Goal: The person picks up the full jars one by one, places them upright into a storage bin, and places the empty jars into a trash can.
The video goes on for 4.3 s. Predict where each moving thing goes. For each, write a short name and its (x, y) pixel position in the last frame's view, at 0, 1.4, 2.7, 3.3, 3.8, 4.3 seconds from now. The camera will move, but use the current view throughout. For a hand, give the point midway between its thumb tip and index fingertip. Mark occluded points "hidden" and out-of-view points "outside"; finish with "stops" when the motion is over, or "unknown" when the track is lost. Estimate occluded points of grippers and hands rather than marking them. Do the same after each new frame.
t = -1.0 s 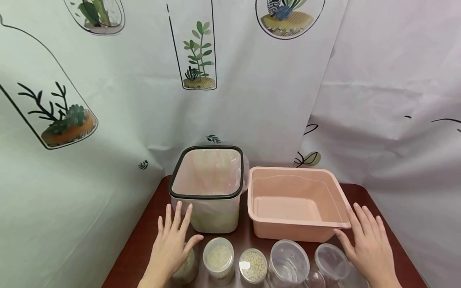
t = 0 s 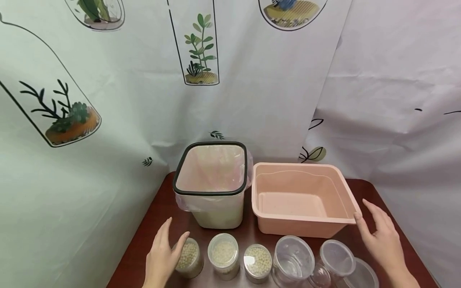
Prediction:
short clear jar of beans: (189, 258) (190, 256) (177, 244) (183, 234) (198, 226) (217, 224)
left hand: (173, 229) (188, 257) (172, 243) (180, 234) (197, 227) (218, 225)

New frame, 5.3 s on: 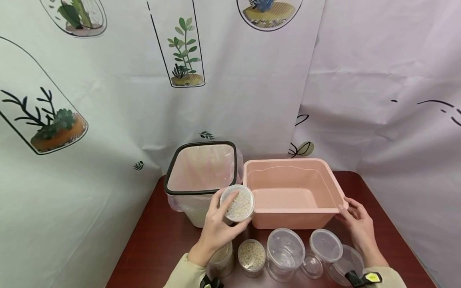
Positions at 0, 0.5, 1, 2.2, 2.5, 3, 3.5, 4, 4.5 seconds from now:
short clear jar of beans: (237, 206) (250, 199) (259, 193) (268, 190) (269, 193) (265, 201) (266, 203) stops
left hand: (241, 209) (254, 201) (262, 194) (271, 189) (271, 192) (266, 197) (269, 193) (268, 191) (264, 193)

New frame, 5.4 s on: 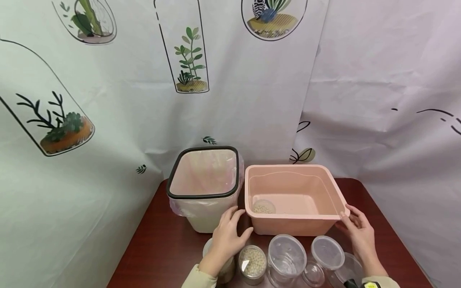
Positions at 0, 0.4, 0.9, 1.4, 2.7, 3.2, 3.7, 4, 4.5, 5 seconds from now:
tall clear jar of beans: (223, 266) (223, 266) (223, 266) (222, 258) (217, 257) (218, 253) (221, 250) (223, 248) (228, 237) (241, 231)
left hand: (245, 222) (238, 230) (226, 237) (222, 251) (222, 260) (222, 254) (223, 251) (224, 247) (229, 238) (238, 232)

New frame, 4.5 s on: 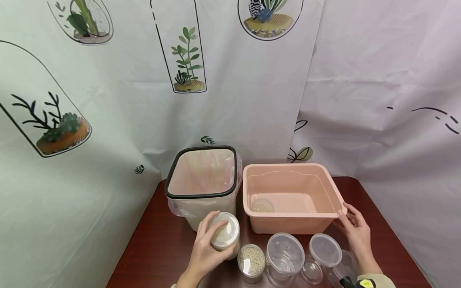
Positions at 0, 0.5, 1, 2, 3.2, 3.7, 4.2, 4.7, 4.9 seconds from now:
tall clear jar of beans: (225, 234) (234, 229) (245, 222) (262, 199) (282, 183) (291, 188) (297, 192) (296, 198) (294, 201)
left hand: (227, 238) (236, 231) (248, 224) (265, 195) (286, 177) (296, 186) (302, 194) (301, 200) (299, 204)

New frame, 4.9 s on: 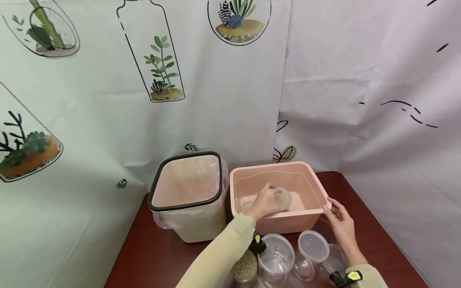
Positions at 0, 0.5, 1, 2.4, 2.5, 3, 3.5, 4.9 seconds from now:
jar of beans with glossy clear lid: (246, 268) (246, 268) (246, 268) (246, 268) (246, 268) (246, 268) (246, 268) (234, 259)
left hand: (284, 204) (277, 200) (274, 198) (249, 228) (247, 230) (239, 242) (235, 262) (233, 262)

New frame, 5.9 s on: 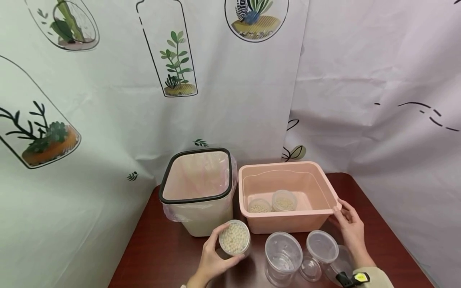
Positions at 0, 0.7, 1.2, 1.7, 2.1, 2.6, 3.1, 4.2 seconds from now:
jar of beans with glossy clear lid: (235, 240) (247, 219) (265, 204) (277, 193) (289, 189) (301, 188) (311, 190) (320, 198)
left hand: (232, 243) (244, 222) (262, 208) (275, 197) (287, 192) (301, 190) (311, 192) (320, 199)

